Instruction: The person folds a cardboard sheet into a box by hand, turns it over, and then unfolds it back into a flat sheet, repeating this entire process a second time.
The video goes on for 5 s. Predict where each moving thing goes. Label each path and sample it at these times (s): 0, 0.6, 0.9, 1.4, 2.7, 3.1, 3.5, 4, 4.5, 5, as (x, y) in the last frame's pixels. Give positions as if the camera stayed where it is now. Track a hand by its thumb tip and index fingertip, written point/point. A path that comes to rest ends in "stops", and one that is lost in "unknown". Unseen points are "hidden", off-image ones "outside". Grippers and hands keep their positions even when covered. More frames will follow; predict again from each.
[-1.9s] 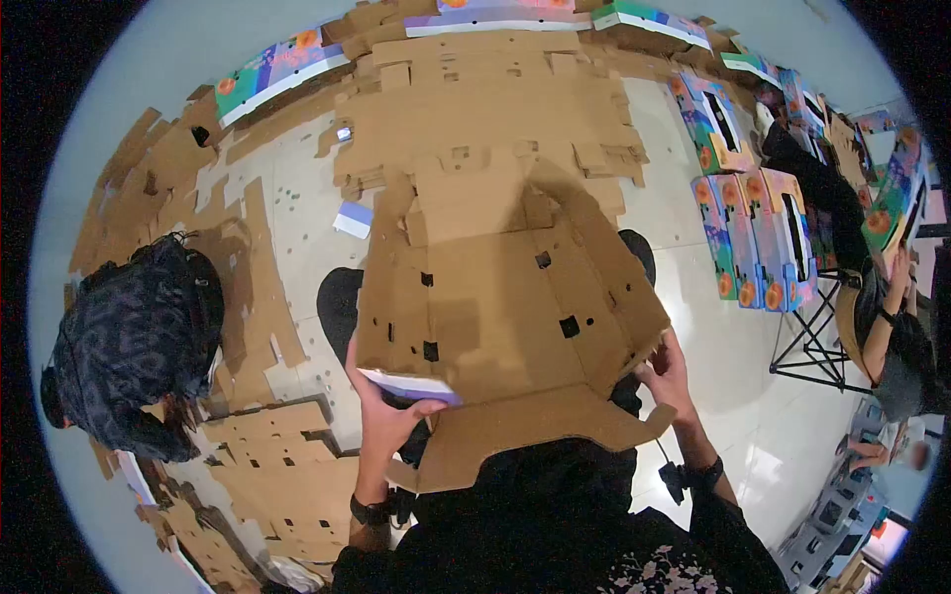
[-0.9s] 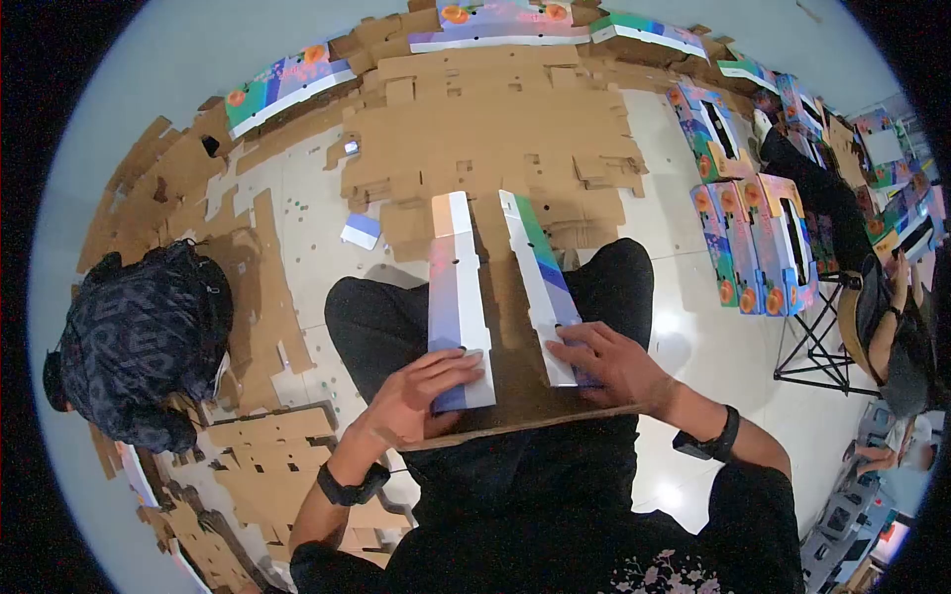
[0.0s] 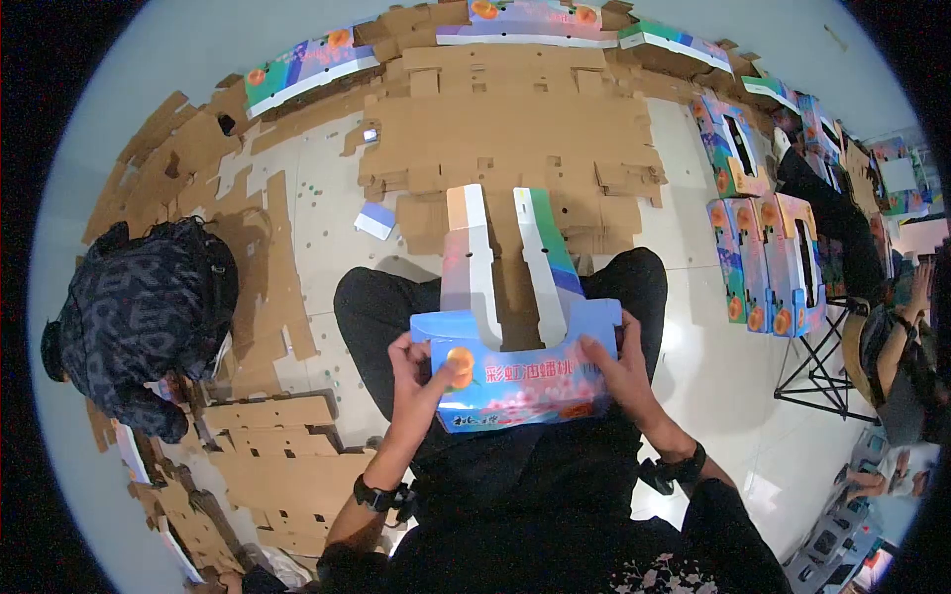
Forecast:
peach-print cardboard box: (513, 319) (519, 318) (516, 316) (517, 303) (550, 271) (531, 267) (484, 288) (495, 302) (503, 311) (478, 364)
left hand: (453, 364)/(421, 328) (439, 329)/(452, 315) (444, 320)/(454, 303) (447, 306)/(466, 314) (464, 447)/(466, 405) (451, 400)/(419, 334) (395, 320)/(297, 265) (252, 303)/(242, 259) (253, 341)/(278, 264) (218, 352)/(261, 278)
right hand: (588, 340)/(606, 317) (598, 328)/(591, 312) (594, 319)/(585, 303) (576, 307)/(561, 318) (627, 385)/(631, 330) (614, 404)/(641, 317) (612, 391)/(632, 306) (601, 416)/(617, 328) (602, 419)/(627, 333) (603, 451)/(607, 382)

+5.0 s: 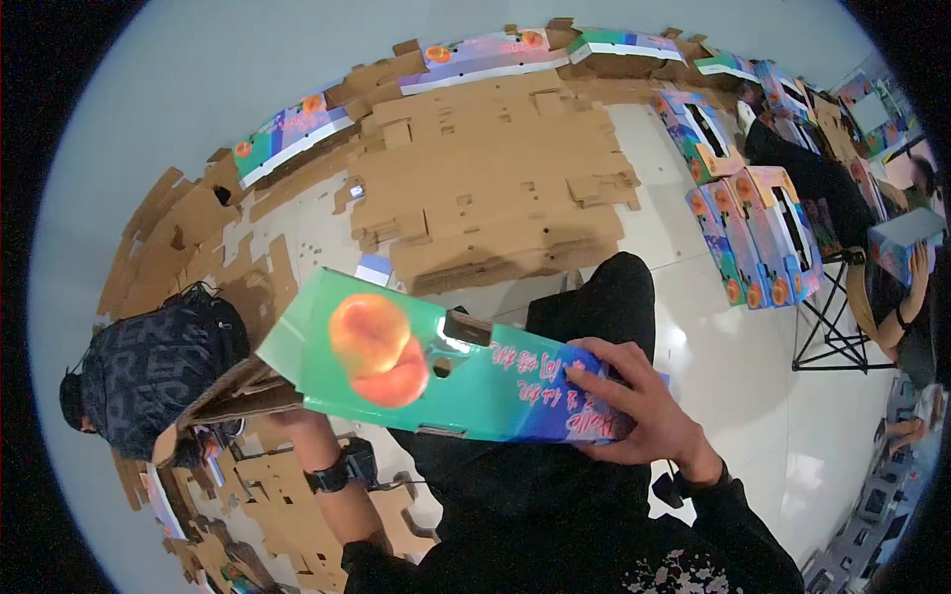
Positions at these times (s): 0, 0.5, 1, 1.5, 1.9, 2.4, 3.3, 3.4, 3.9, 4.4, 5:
peach-print cardboard box: (453, 371) (458, 363) (482, 325) (470, 200) (442, 229) (516, 336) (507, 340) (510, 341) (510, 349) (512, 343) (509, 351)
left hand: (241, 388)/(271, 324) (217, 364)/(246, 308) (343, 409)/(269, 297) (370, 316)/(317, 200) (277, 209)/(319, 218) (447, 332)/(468, 338) (466, 462)/(437, 393) (467, 465)/(437, 396) (462, 433)/(442, 390) (469, 464)/(446, 399) (462, 441)/(448, 389)
right hand: (590, 441)/(569, 371) (586, 440)/(574, 372) (612, 383)/(580, 309) (637, 207)/(637, 114) (593, 278)/(564, 220) (588, 377)/(581, 348) (588, 429)/(589, 363) (590, 436)/(593, 366) (584, 403)/(587, 372) (593, 419)/(593, 372) (575, 372)/(555, 341)

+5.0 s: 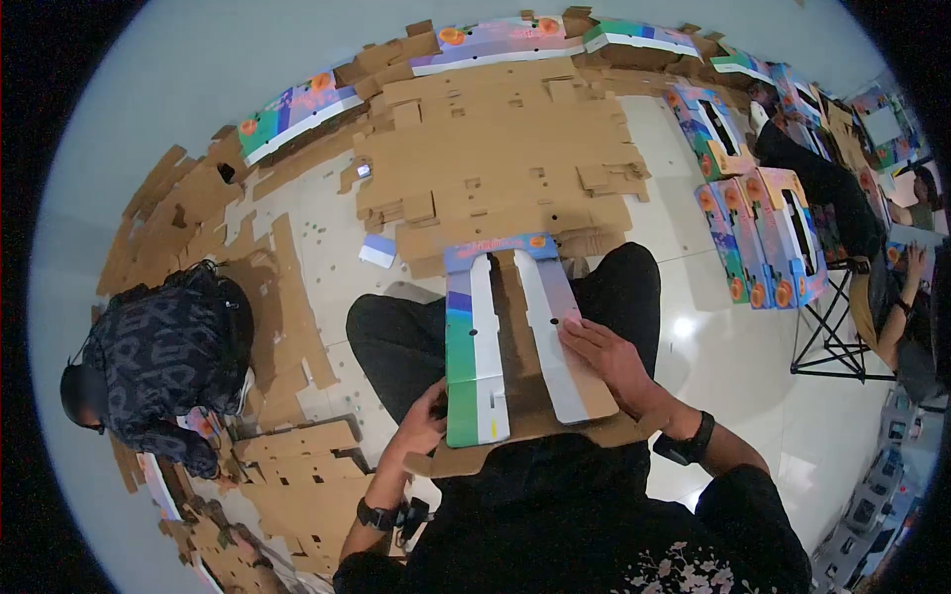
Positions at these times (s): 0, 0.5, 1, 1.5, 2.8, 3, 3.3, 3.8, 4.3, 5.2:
peach-print cardboard box: (516, 339) (518, 338) (518, 337) (516, 344) (519, 330) (516, 327) (510, 316) stops
left hand: (465, 428)/(452, 374) (470, 437)/(446, 381) (467, 439)/(454, 399) (417, 426)/(406, 409) (458, 425)/(436, 383) (470, 422)/(433, 365) (468, 389)/(438, 340) (416, 372)/(415, 334) (450, 312)/(450, 303) (443, 309)/(452, 302)
right hand: (582, 363)/(563, 331) (585, 371)/(575, 326) (622, 379)/(598, 348) (611, 418)/(584, 349) (606, 407)/(611, 354) (589, 414)/(597, 356) (574, 377)/(585, 349) (609, 355)/(601, 318) (568, 306)/(570, 291) (569, 299)/(567, 296)

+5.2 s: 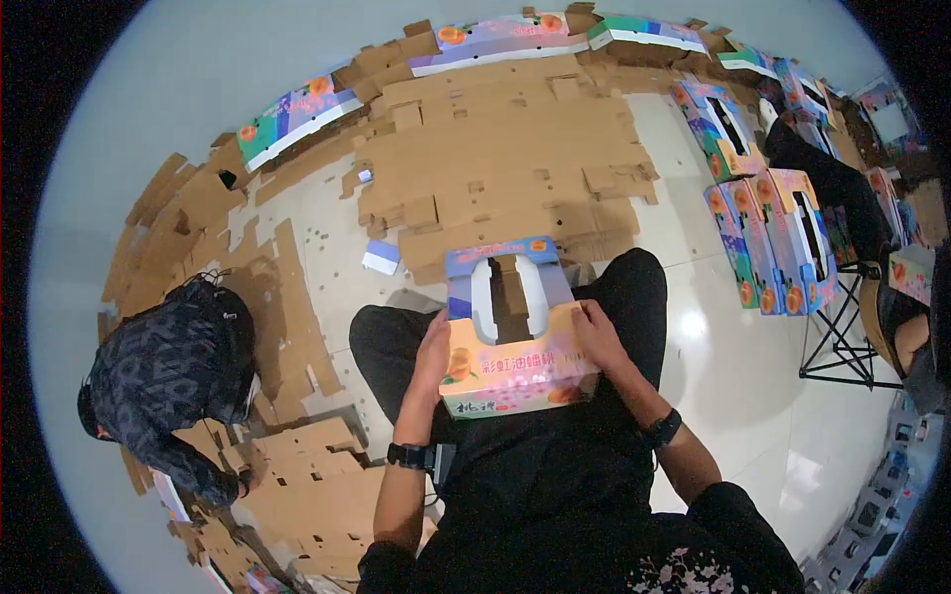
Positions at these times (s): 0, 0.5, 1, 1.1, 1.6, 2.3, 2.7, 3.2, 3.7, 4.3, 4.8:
peach-print cardboard box: (513, 330) (513, 328) (501, 222) (509, 187) (746, 244) (812, 225) (812, 233) stops
peach-print cardboard box: (502, 148) (502, 148) (502, 148) (502, 148) (502, 148) (502, 148) (502, 148) (509, 154) (508, 148) (495, 295) (492, 309)
left hand: (444, 322)/(454, 313) (450, 331)/(467, 336) (533, 369)/(443, 313) (580, 370)/(478, 312) (549, 362)/(546, 332) (426, 360)/(424, 354) (427, 364)/(426, 358) (427, 363)/(427, 355) (421, 362)/(421, 355) (417, 396)/(374, 367) (420, 399)/(354, 389)
right hand: (574, 310)/(573, 306) (572, 318)/(568, 302) (590, 363)/(608, 314) (602, 350)/(628, 302) (800, 282)/(794, 297) (824, 224)/(837, 227) (624, 218)/(638, 206) (615, 207)/(626, 202) (654, 274)/(634, 271) (585, 401)/(602, 360) (594, 409)/(599, 387)

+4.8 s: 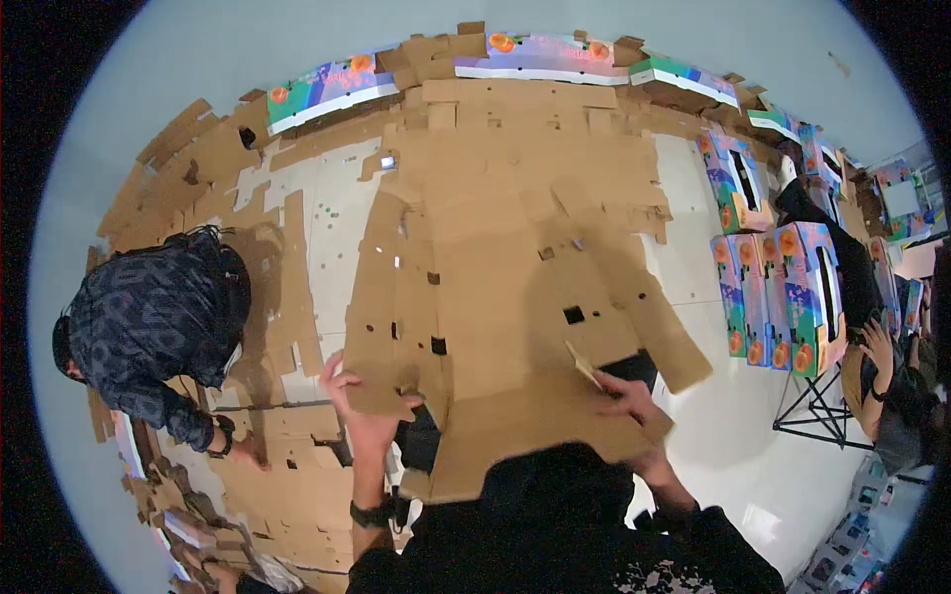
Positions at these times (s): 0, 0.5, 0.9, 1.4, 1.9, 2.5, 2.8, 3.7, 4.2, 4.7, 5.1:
peach-print cardboard box: (505, 319) (519, 372) (520, 371) (527, 364) (528, 342) (517, 344) (518, 344) (519, 341) (526, 306) (504, 313) (495, 272)
left hand: (420, 397)/(355, 376) (453, 458)/(408, 401) (444, 448)/(383, 391) (452, 457)/(413, 420) (471, 441)/(471, 397) (470, 419)/(463, 390) (451, 370)/(439, 342) (448, 360)/(443, 338) (470, 391)/(449, 347) (435, 338)/(353, 229) (356, 269)/(336, 236)
right hand: (594, 429)/(603, 410) (615, 480)/(605, 452) (667, 440)/(663, 420) (642, 425)/(666, 398) (603, 411)/(601, 357) (590, 405)/(586, 375) (589, 363)/(598, 339) (587, 350)/(585, 336) (603, 364)/(616, 309) (638, 430)/(633, 383) (656, 358)/(717, 296)

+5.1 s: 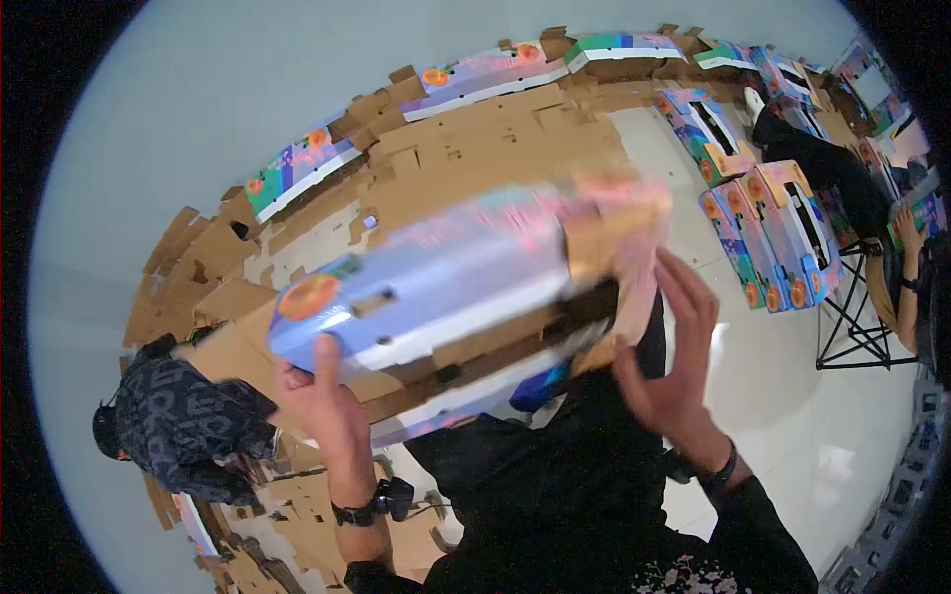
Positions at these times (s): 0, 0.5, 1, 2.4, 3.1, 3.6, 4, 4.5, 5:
peach-print cardboard box: (461, 304) (475, 234) (519, 306) (521, 371) (523, 360) (519, 362) (520, 359) (503, 355) (519, 357)
left hand: (322, 340)/(306, 317) (356, 317)/(379, 279) (449, 322)/(464, 315) (489, 468)/(464, 440) (472, 426)/(474, 416) (441, 368)/(441, 357) (454, 370)/(457, 358) (413, 391)/(406, 359) (454, 361)/(462, 350)
right hand: (611, 349)/(643, 272) (560, 329)/(580, 234) (565, 308)/(566, 288) (600, 448)/(599, 406) (601, 394)/(591, 388) (588, 333)/(586, 329) (576, 335)/(572, 328) (619, 332)/(619, 293) (574, 333)/(571, 320)

